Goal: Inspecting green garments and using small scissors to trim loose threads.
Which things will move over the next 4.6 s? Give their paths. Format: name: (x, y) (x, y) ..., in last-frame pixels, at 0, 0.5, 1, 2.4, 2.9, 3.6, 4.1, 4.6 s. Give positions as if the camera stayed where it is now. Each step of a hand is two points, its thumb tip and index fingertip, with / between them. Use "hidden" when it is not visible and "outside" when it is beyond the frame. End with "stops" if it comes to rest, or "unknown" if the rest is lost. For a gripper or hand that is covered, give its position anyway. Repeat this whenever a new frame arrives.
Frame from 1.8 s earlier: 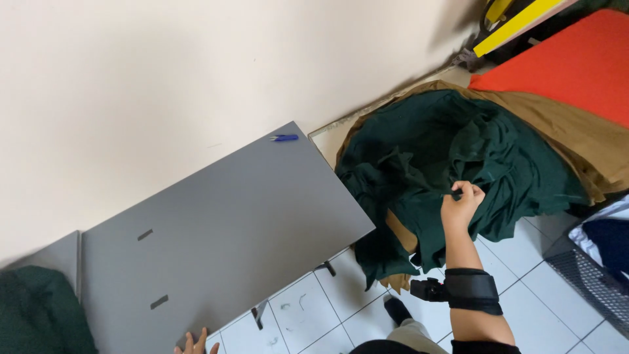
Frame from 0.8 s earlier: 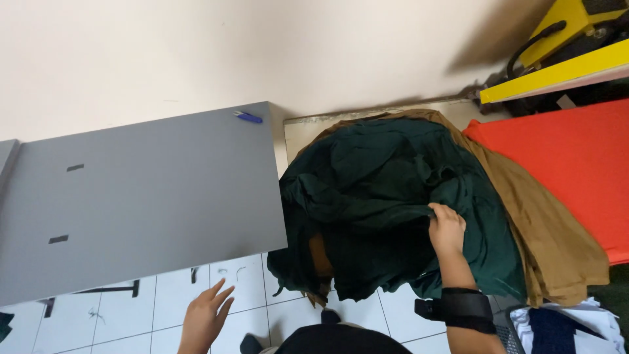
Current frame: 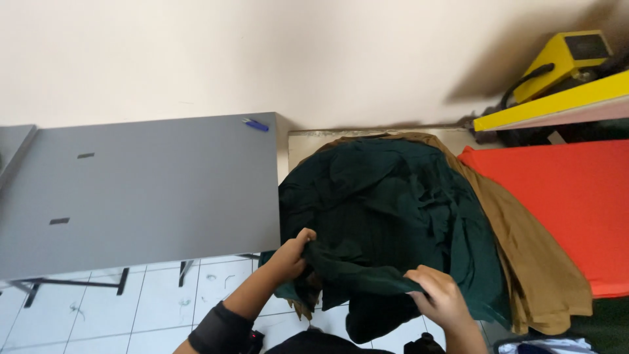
dark green long-sleeved shirt: (362, 283) (290, 303) (175, 301) (178, 224) stops
small blue thread snips: (257, 125) (257, 125) (257, 125) (257, 125) (257, 125) (259, 122) (223, 175) (166, 237)
left hand: (307, 251)/(314, 238) (190, 314)/(191, 292) (5, 353)/(5, 338) (97, 268)/(94, 236) (105, 286)/(89, 234) (111, 290)/(95, 238) (123, 258)/(107, 226) (134, 254)/(133, 251)
right hand: (407, 287)/(409, 279) (368, 280)/(352, 269) (296, 241)/(270, 229) (264, 222)/(258, 216) (280, 143)/(280, 133) (270, 132)/(277, 125) (248, 189)/(252, 176) (202, 253)/(209, 237)

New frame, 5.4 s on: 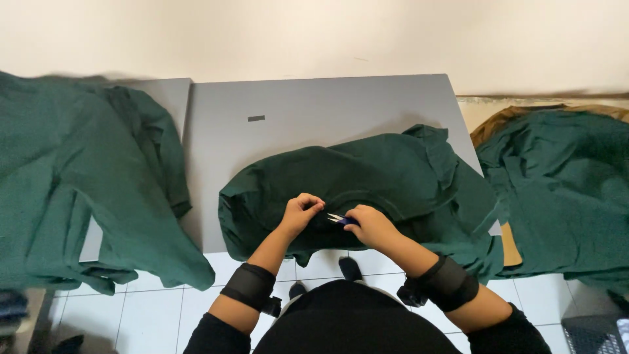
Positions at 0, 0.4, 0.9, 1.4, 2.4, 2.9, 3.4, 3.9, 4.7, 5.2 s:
small blue thread snips: (343, 220) (333, 219) (365, 219) (347, 225) (325, 212) (382, 213) (370, 219) (351, 217) (332, 230) (326, 234)
left hand: (322, 206)/(322, 205) (320, 204)/(321, 202) (309, 273)/(315, 270) (309, 227)/(309, 224) (305, 217)/(304, 217) (281, 271)/(293, 264) (294, 226)/(299, 224) (291, 250)/(293, 249) (302, 252)/(304, 252) (302, 261)/(303, 260)
right hand: (347, 228)/(347, 219) (338, 224)/(339, 216) (368, 229)/(367, 217) (352, 234)/(351, 222) (331, 222)/(333, 214) (382, 224)/(384, 211) (372, 229)/(372, 217) (357, 228)/(357, 214) (344, 244)/(342, 231) (341, 244)/(335, 229)

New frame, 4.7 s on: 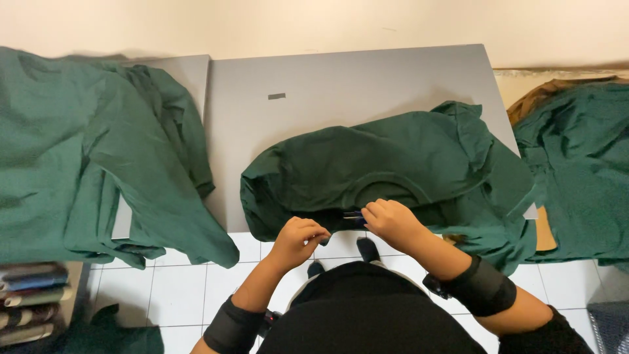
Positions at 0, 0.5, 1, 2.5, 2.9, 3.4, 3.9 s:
small blue thread snips: (357, 215) (351, 219) (362, 220) (457, 203) (485, 194) (457, 173) (448, 153)
left hand: (325, 237)/(327, 237) (325, 245)/(327, 245) (301, 270)/(303, 270) (252, 275)/(248, 280) (248, 252)/(240, 247) (299, 202)/(302, 196) (289, 168)/(282, 157)
right hand: (367, 229)/(365, 215) (364, 229)/(358, 214) (373, 227)/(368, 212) (461, 215)/(464, 198) (481, 201)/(478, 176) (458, 180)/(454, 171) (449, 163)/(446, 160)

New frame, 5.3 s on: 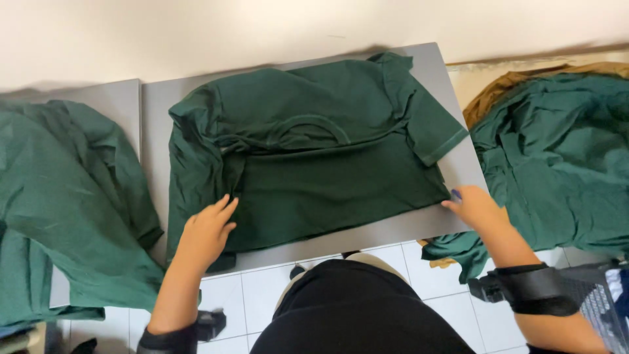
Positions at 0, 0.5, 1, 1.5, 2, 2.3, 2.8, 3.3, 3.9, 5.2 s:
small blue thread snips: (455, 195) (446, 223) (449, 258) (472, 269) (495, 269) (480, 265) (498, 268) (502, 268) (508, 259) (444, 267)
left hand: (233, 225)/(235, 199) (194, 244)/(199, 229) (359, 257)/(363, 250) (404, 230)/(406, 232) (407, 250)/(408, 252) (410, 251)/(412, 253) (389, 272)/(386, 271) (410, 225)/(406, 227) (423, 240)/(424, 222) (403, 229)/(396, 227)
right hand: (445, 200)/(452, 189) (451, 213)/(459, 214) (421, 236)/(424, 228) (428, 250)/(426, 240) (444, 248)/(436, 235) (441, 243)/(427, 231) (448, 251)/(444, 234) (449, 244)/(445, 225) (447, 239)/(449, 222) (412, 236)/(416, 228)

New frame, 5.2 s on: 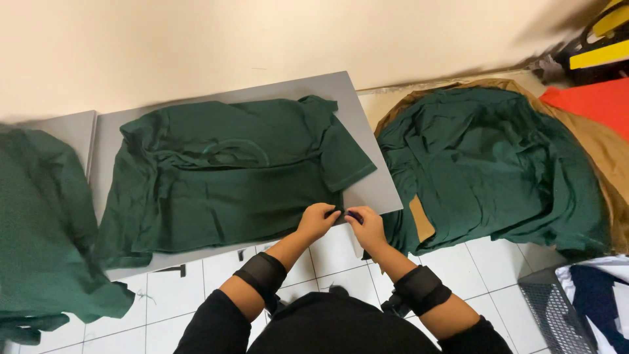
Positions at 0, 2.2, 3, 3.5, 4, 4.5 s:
dark green long-sleeved shirt: (236, 177) (236, 177) (236, 177) (246, 174) (248, 172) (258, 184)
small blue thread snips: (353, 215) (378, 106) (325, 66) stops
right hand: (346, 217)/(350, 210) (382, 121)/(381, 115) (362, 137)/(351, 125) (396, 226)/(390, 214) (332, 229)/(325, 218) (355, 241)/(346, 205)

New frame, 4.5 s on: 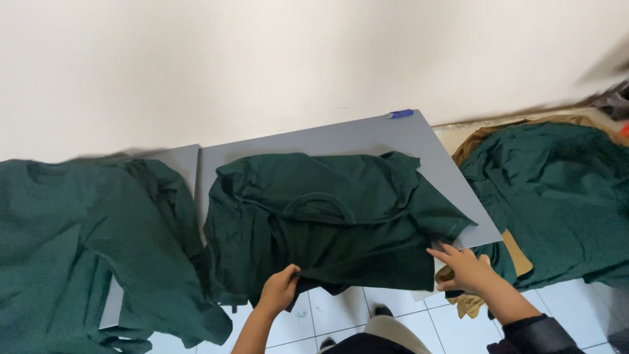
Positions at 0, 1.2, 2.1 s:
dark green long-sleeved shirt: (329, 226) (345, 196) (334, 212)
left hand: (297, 277)/(299, 272) (320, 270)/(319, 270) (318, 254)/(322, 255)
right hand: (441, 289)/(427, 251) (350, 172)/(349, 169) (385, 247)/(377, 242)

